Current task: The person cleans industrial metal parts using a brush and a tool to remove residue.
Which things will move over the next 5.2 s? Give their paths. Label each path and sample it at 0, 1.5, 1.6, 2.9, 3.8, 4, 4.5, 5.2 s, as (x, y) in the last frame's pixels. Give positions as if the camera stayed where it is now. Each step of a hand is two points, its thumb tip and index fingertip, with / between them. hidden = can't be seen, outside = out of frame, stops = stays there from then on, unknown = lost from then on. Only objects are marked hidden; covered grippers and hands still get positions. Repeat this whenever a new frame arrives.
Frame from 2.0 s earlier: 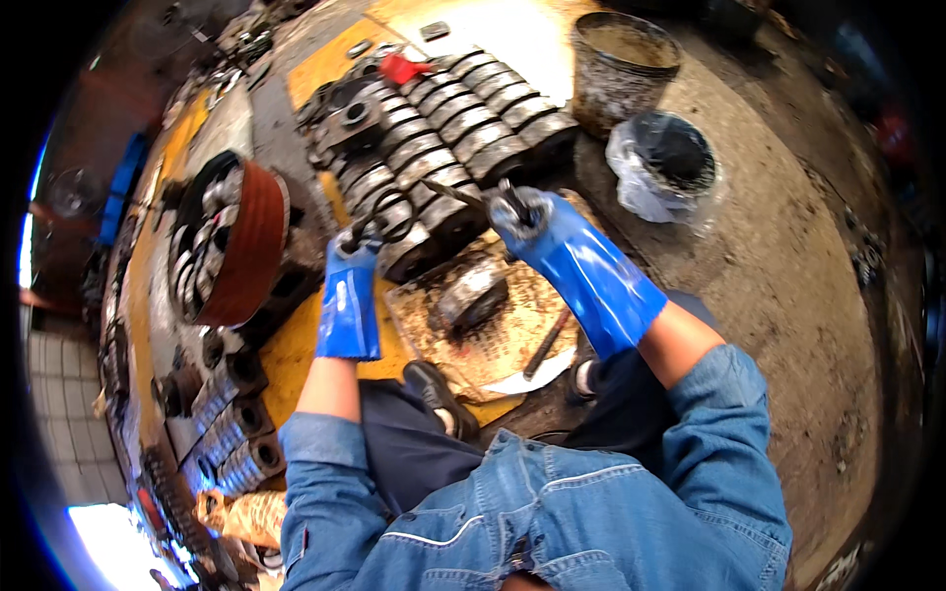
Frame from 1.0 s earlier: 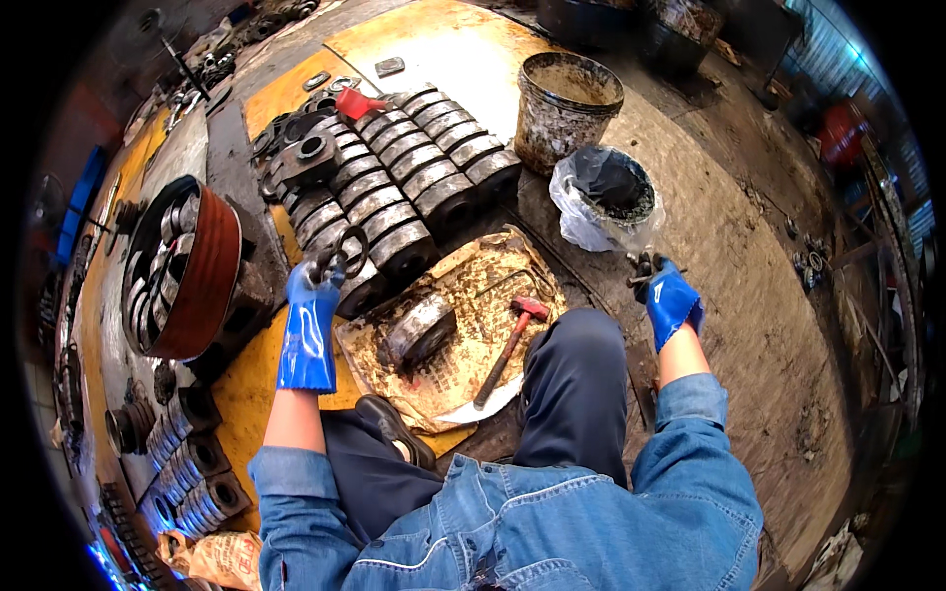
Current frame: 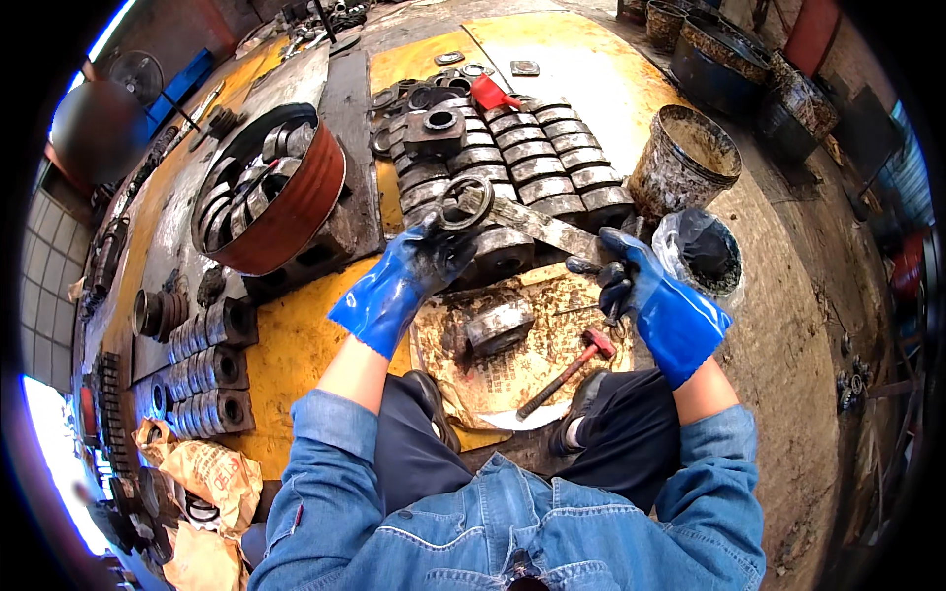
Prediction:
dark metal ring: (464, 202) (445, 284) (444, 285) (444, 285) (434, 229) (430, 217) (430, 195) (418, 204)
flat metal scraper: (553, 233) (487, 285) (486, 286) (510, 281) (515, 264) (510, 260) (496, 258) (635, 257)
left hand: (430, 216)/(455, 210) (444, 270)/(447, 264) (445, 272)/(447, 265) (439, 274)/(435, 263) (426, 228)/(422, 217) (422, 217)/(425, 206) (424, 206)/(427, 189) (402, 209)/(410, 197)
right hand: (606, 230)/(606, 242) (540, 330)/(523, 302) (539, 329)/(523, 302) (547, 290)/(538, 289) (562, 261)/(545, 259) (548, 259)/(530, 256) (536, 257)/(528, 267) (659, 263)/(649, 270)

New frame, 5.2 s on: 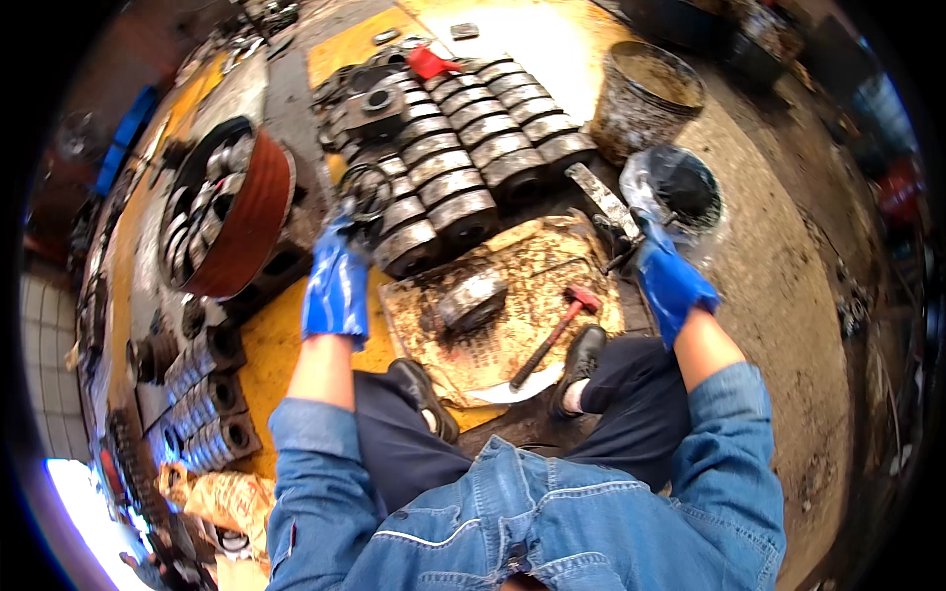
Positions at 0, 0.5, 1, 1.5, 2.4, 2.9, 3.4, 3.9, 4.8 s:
dark metal ring: (365, 191) (382, 212) (386, 198) (401, 187) (411, 233) (391, 218) (406, 229) (429, 233) (426, 234)
flat metal scraper: (606, 204) (659, 221) (550, 180) (476, 215) (441, 256) (441, 260) (456, 239) (538, 149) (682, 190)
left hand: (349, 199)/(356, 185) (359, 205)/(368, 199) (360, 218)/(374, 212) (378, 213)/(395, 210) (392, 228)/(408, 232) (372, 238)/(382, 235) (379, 255)/(390, 251) (404, 253)/(416, 246) (395, 254)/(409, 248)
right hand: (633, 207)/(624, 215) (651, 239)/(657, 240) (600, 197)/(598, 191) (523, 217)/(503, 215) (484, 296)/(475, 271) (484, 302)/(470, 272) (513, 295)/(488, 259) (589, 184)/(572, 168) (710, 219)/(698, 221)

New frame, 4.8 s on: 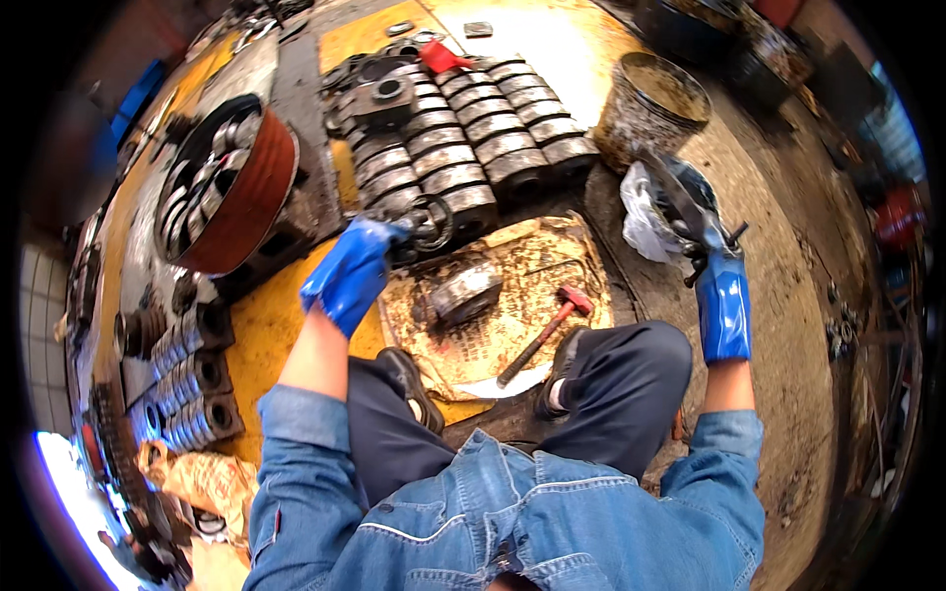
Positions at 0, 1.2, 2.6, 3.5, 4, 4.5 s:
dark metal ring: (427, 223) (409, 268) (400, 224) (374, 178) (388, 195) (395, 214)
flat metal scraper: (680, 199) (460, 248) (480, 239) (462, 226) (619, 204) (657, 238)
left hand: (395, 240)/(410, 236) (399, 257)/(400, 249) (388, 217)/(382, 206) (363, 196)/(368, 184) (374, 210)/(380, 195) (381, 223)/(381, 207)
right hand: (705, 229)/(693, 231) (511, 263)/(502, 250) (531, 239)/(513, 242) (526, 232)/(530, 244) (629, 209)/(622, 215) (642, 255)/(648, 250)

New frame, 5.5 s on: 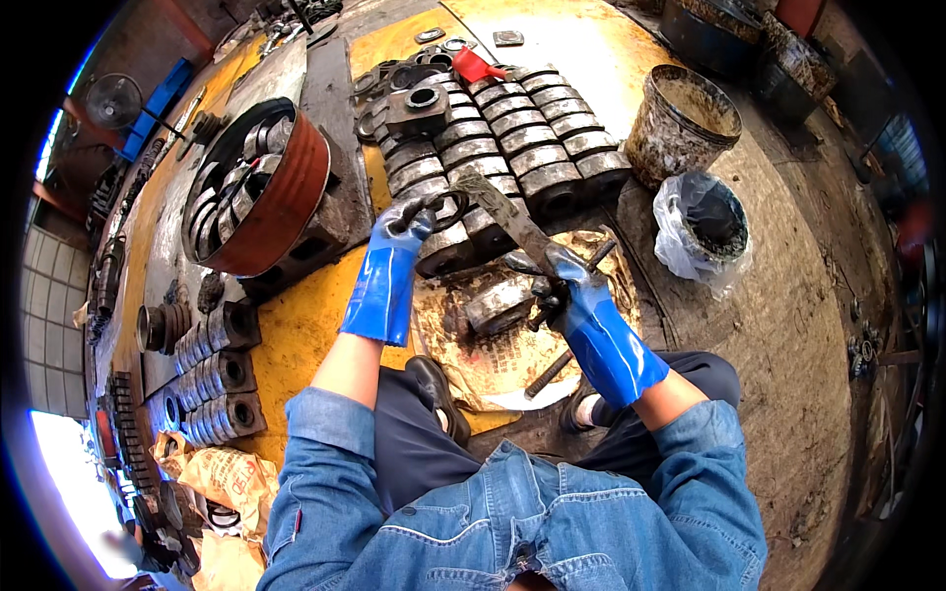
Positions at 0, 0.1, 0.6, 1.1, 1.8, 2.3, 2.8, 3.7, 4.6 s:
dark metal ring: (445, 210) (445, 214) (445, 231) (423, 260) (439, 235) (466, 219) (467, 247) (482, 313) hidden
flat metal scraper: (517, 226) (516, 226) (600, 202) (675, 222) (622, 226) (530, 250) (663, 120) (548, 247) (513, 283)
left hand: (430, 213)/(428, 200) (437, 215)/(435, 202) (441, 235)/(446, 221) (412, 265)/(419, 245) (428, 234)/(427, 220) (469, 224)/(471, 208) (480, 251)/(479, 237) (482, 297)/(487, 297) (524, 309)/(537, 310)
right hand: (552, 248)/(540, 247) (552, 252)/(540, 254) (618, 227)/(611, 222) (669, 237)/(677, 229) (636, 241)/(631, 247) (581, 263)/(568, 277) (699, 130)/(686, 131) (572, 256)/(566, 256) (520, 292)/(507, 282)

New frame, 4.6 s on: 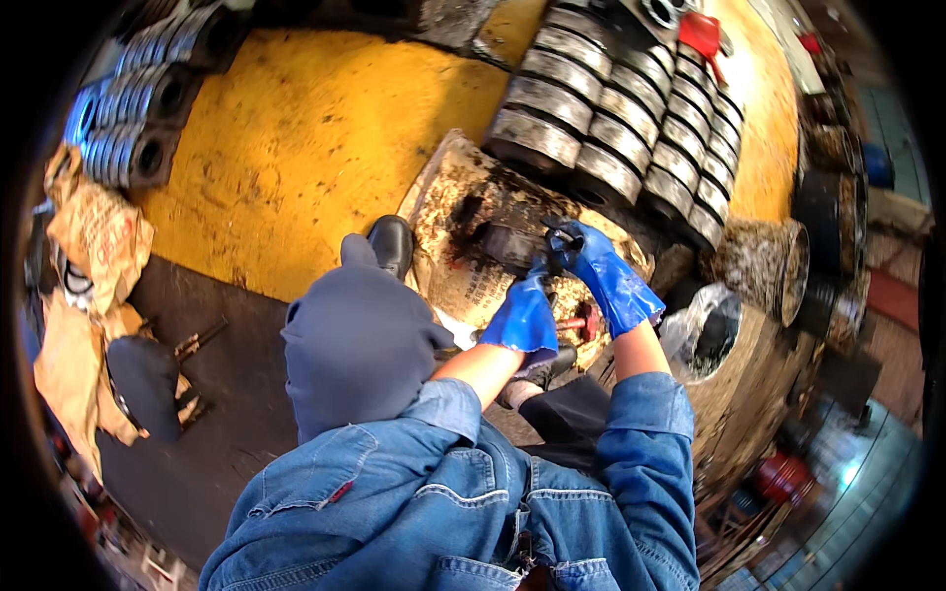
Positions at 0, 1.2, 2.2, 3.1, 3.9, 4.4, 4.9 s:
flat metal scraper: (562, 236) (603, 267) (530, 230) (496, 198) (484, 191) (481, 188) (478, 185)
metal bearing housing block: (511, 248) (527, 221) (535, 228) stops
thin bent metal rod: (609, 286) (609, 286) (609, 286) (609, 286) (574, 261) (560, 263) (566, 254)
left hand: (554, 273)/(558, 279) (519, 234)/(503, 223) (517, 211)/(515, 204) (475, 198)/(474, 183) (454, 185)/(456, 188) (443, 174)/(453, 174) (451, 176)/(456, 171)
right hand: (561, 252)/(556, 229) (594, 297)/(584, 288) (609, 320)/(619, 327) (629, 315)/(626, 318) (573, 285)/(565, 283) (571, 298)/(565, 291) (569, 286)/(566, 285)

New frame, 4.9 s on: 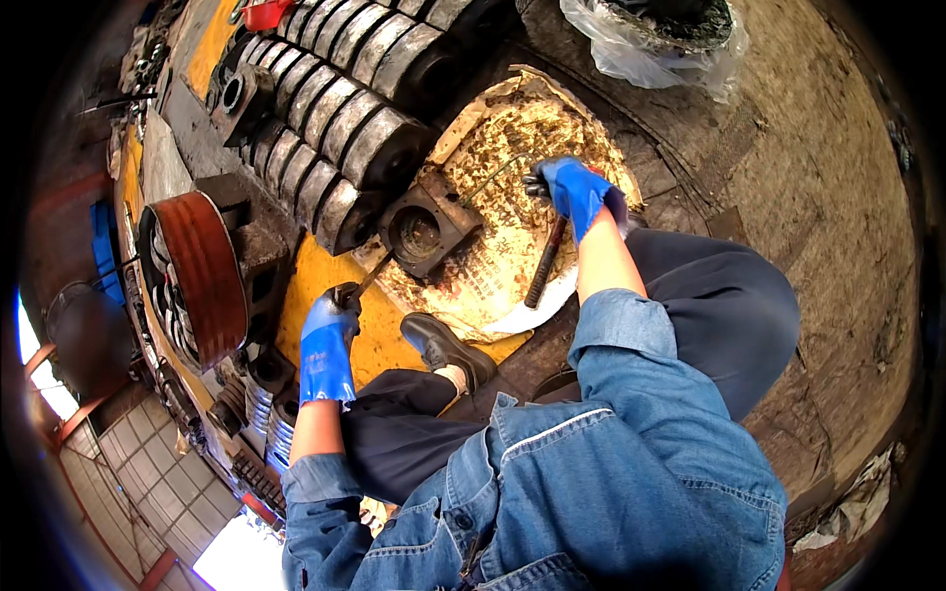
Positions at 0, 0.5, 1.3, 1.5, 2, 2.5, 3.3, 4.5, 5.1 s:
thin bent metal rod: (495, 173) (482, 176) (485, 210) (489, 187) (490, 159) (484, 165) (468, 180) (469, 194) (557, 134)
right hand: (537, 176)/(540, 176) (518, 172)/(518, 179) (512, 208)/(516, 214) (526, 184)/(521, 191) (534, 161)/(532, 171) (525, 161)/(519, 167) (501, 181)/(494, 187) (489, 187)/(481, 195) (547, 170)/(541, 175)

